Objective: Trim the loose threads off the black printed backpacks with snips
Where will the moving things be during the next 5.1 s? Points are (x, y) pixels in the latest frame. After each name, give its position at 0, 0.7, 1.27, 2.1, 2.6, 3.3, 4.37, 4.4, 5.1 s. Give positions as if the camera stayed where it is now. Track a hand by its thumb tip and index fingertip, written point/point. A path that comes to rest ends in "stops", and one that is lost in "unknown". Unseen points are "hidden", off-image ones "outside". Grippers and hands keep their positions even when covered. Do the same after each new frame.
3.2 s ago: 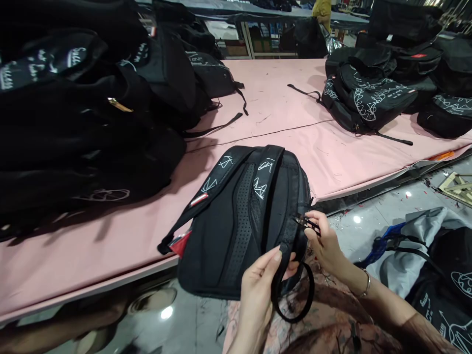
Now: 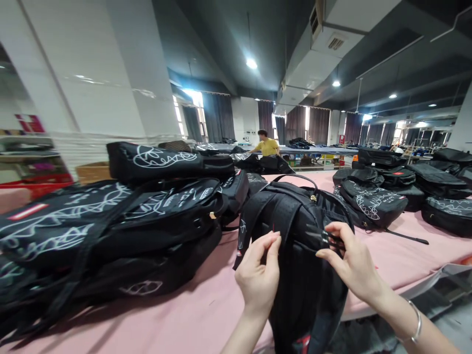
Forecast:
black thread snips: (324, 239) (298, 235) (298, 236) (299, 242) (298, 245) (300, 240) (299, 236) (299, 237) (297, 250)
left hand: (276, 244)/(278, 239) (269, 247)/(273, 245) (280, 253)/(283, 244) (284, 256)/(272, 239) (282, 258)/(268, 234) (284, 255)/(266, 234) (282, 251)/(276, 239) (282, 250)/(279, 241) (273, 250)/(274, 253)
right hand: (325, 246)/(325, 234) (302, 242)/(303, 243) (303, 244)/(302, 237) (306, 245)/(304, 243) (305, 247)/(303, 244) (308, 245)/(305, 242) (302, 243)/(304, 239) (301, 244)/(304, 240) (303, 255)/(307, 254)

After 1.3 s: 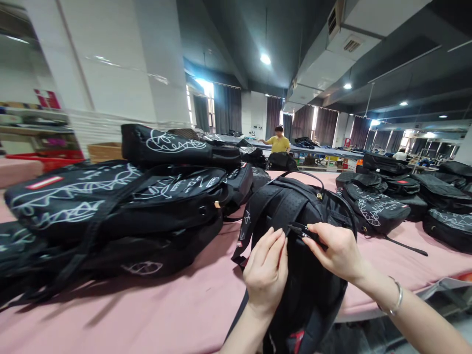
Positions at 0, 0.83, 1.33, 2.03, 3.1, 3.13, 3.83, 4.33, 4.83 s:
black thread snips: (304, 232) (303, 238) (303, 241) (305, 237) (305, 232) (305, 233) (301, 246) (300, 246) (302, 240)
left hand: (284, 248)/(288, 238) (287, 251)/(276, 233) (285, 252)/(273, 227) (287, 250)/(271, 227) (287, 246)/(281, 233) (287, 245)/(284, 235) (278, 243)/(278, 247) (270, 251)/(271, 253) (254, 278)/(267, 286)
right hand: (308, 240)/(307, 234) (310, 242)/(309, 240) (309, 244)/(307, 240) (312, 243)/(310, 239) (308, 239)/(310, 235) (308, 240)/(310, 236) (308, 252)/(311, 251) (306, 252)/(308, 252) (307, 250)/(305, 240)

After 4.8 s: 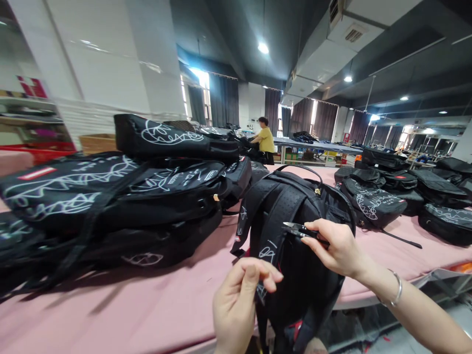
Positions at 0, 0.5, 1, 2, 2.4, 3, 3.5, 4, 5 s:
black printed backpack: (301, 258) (302, 256) (308, 259) (311, 265) (314, 275) (314, 253) (315, 265) (317, 264) (311, 262)
black thread snips: (301, 231) (309, 221) (323, 221) (323, 240) (291, 237) (310, 300) (316, 230) (320, 235) (324, 228)
left hand: (254, 267)/(267, 274) (283, 254)/(280, 228) (278, 231)/(285, 232) (271, 228)/(279, 223) (281, 236)/(288, 235) (278, 230)/(282, 221) (294, 222)/(297, 213) (299, 220)/(294, 222) (285, 235)/(293, 236)
right hand: (306, 241)/(304, 231) (312, 229)/(311, 221) (316, 226)/(316, 214) (306, 252)/(312, 254) (299, 235)/(293, 229) (295, 312)/(298, 312) (311, 240)/(311, 229) (318, 243)/(319, 228) (320, 238)/(324, 225)

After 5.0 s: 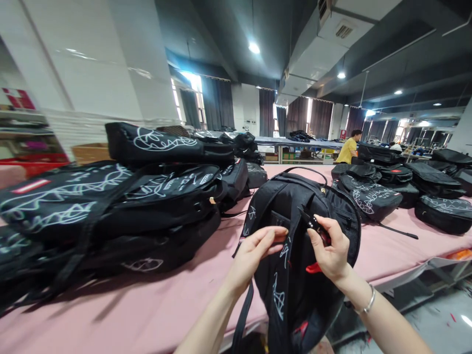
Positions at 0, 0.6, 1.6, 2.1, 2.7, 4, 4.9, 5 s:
black printed backpack: (302, 258) (304, 242) (307, 249) (310, 256) (297, 233) (298, 227) stops
black thread snips: (314, 224) (294, 270) (346, 297) (346, 287) (350, 223) (305, 297) (304, 292) (303, 291)
left hand: (277, 233)/(286, 233) (297, 288)/(282, 255) (282, 286)/(285, 272) (253, 249)/(242, 231) (262, 299)/(260, 294) (277, 287)/(281, 286) (278, 288)/(284, 283) (279, 288)/(284, 281)
right hand: (311, 234)/(314, 221) (297, 271)/(300, 281) (330, 289)/(328, 276) (333, 285)/(339, 262) (342, 221)/(346, 218) (306, 310)/(304, 297) (304, 304)/(302, 287) (304, 302)/(303, 285)

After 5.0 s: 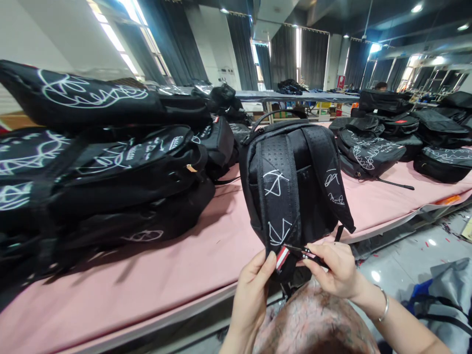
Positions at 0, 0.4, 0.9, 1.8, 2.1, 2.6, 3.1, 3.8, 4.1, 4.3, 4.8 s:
black thread snips: (305, 254) (308, 249) (307, 245) (299, 242) (297, 242) (300, 240) (296, 248) (293, 250) (291, 251) (291, 255) (291, 262)
left hand: (279, 254)/(284, 244) (277, 253)/(282, 247) (278, 257)/(284, 250) (280, 263)/(289, 262) (278, 263)/(287, 265) (276, 258)/(285, 263) (279, 256)/(287, 265) (279, 256)/(287, 267) (278, 254)/(287, 267) (281, 254)/(288, 268) (281, 254)/(281, 275)
right hand: (307, 264)/(304, 250) (311, 257)/(307, 248) (312, 254)/(310, 245) (305, 249)/(311, 241) (302, 248)/(308, 241) (304, 246)/(308, 237) (298, 252)/(304, 243) (300, 252)/(307, 243) (296, 255)/(303, 246) (295, 259)/(301, 251) (292, 265)/(293, 257)

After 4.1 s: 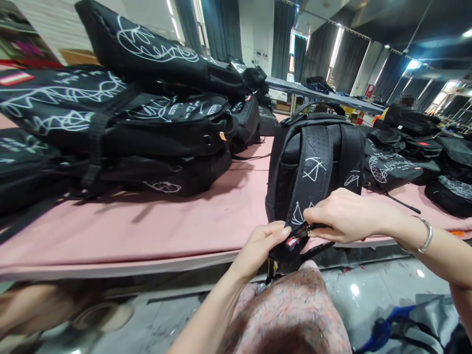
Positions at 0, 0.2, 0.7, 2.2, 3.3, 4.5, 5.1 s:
black thread snips: (305, 229) (304, 233) (303, 239) (316, 219) (301, 229) (320, 237) (323, 242)
left hand: (292, 229)/(296, 243) (295, 229)/(297, 244) (296, 229)/(291, 248) (290, 225)/(293, 237) (294, 223)/(289, 237) (306, 206)/(306, 214) (306, 205)/(306, 211)
right hand: (311, 234)/(316, 228) (309, 237)/(313, 231) (304, 241)/(306, 235) (323, 215)/(315, 214) (304, 234)/(305, 229) (327, 246)/(325, 235) (327, 252)/(327, 241)

